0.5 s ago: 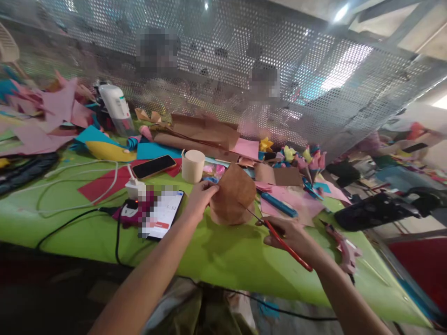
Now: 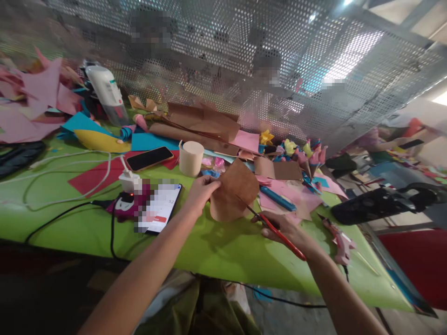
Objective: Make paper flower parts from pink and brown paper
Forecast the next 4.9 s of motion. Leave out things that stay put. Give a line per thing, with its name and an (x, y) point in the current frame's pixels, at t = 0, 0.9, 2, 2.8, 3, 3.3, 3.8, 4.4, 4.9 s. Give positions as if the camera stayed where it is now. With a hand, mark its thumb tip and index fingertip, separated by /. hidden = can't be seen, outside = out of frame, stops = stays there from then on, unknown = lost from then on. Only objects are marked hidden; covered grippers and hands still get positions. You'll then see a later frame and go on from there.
right hand: (258, 230)/(253, 224) (258, 230)/(251, 224) (256, 232)/(254, 227) (260, 235)/(255, 228) (261, 237)/(256, 227) (263, 238)/(256, 227) (259, 234)/(253, 227) (255, 233)/(253, 229) (258, 231)/(255, 229)

